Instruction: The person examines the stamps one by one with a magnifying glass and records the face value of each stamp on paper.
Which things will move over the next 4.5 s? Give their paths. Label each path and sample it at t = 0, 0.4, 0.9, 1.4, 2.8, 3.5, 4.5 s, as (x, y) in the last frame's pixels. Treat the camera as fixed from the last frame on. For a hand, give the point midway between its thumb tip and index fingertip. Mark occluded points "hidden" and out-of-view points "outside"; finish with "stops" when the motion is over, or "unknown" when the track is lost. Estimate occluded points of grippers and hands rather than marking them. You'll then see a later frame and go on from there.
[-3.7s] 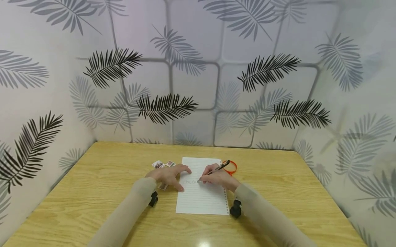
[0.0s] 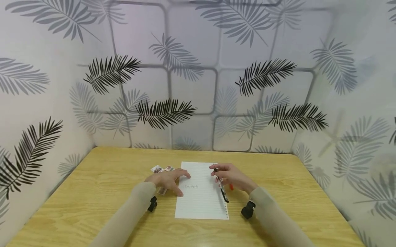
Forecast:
black and clear pen: (221, 185) (223, 183) (232, 181) (239, 182) (248, 184) stops
right hand: (212, 167) (216, 165) (224, 163) (231, 165) (240, 169) (239, 171) (234, 170)

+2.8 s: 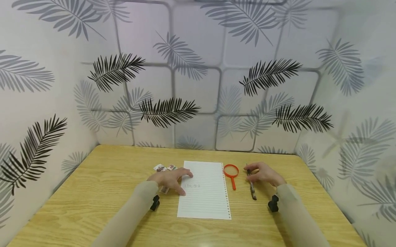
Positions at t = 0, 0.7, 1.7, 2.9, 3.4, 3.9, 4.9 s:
orange magnifying glass: (231, 174) (231, 174) (231, 174) (232, 173) (231, 171) (229, 165) (203, 167)
right hand: (242, 169) (242, 171) (237, 169) (229, 179) (230, 175) (228, 170) (206, 174)

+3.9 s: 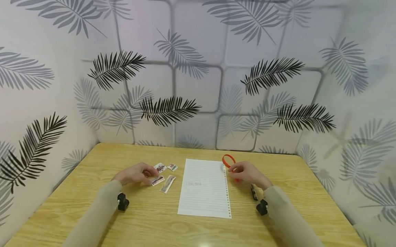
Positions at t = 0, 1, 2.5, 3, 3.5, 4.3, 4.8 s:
orange magnifying glass: (230, 165) (204, 167) (173, 176) (166, 178) (160, 181) stops
right hand: (228, 170) (206, 173) (181, 182) (175, 183) stops

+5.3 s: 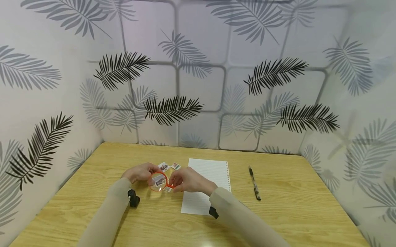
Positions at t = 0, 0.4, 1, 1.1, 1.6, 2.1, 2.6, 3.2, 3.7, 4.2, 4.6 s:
orange magnifying glass: (161, 183) (161, 184) (163, 185) (164, 184) (172, 183) (188, 178) (206, 173) (222, 172) (234, 171) stops
left hand: (161, 176) (162, 176) (161, 176) (162, 175) (164, 175) (167, 170) (177, 165) (192, 166) (203, 173) (203, 180) (203, 180)

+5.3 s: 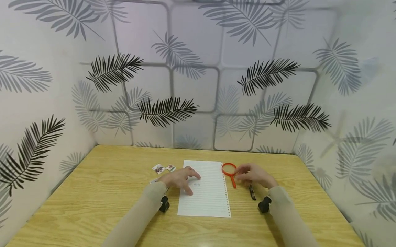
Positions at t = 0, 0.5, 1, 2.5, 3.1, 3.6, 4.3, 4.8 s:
black and clear pen: (250, 185) (250, 185) (250, 183) (252, 181) (243, 181) (248, 171) (237, 170) (226, 172)
right hand: (233, 172) (242, 172) (241, 173) (242, 172) (239, 175) (236, 167) (221, 164) (212, 172)

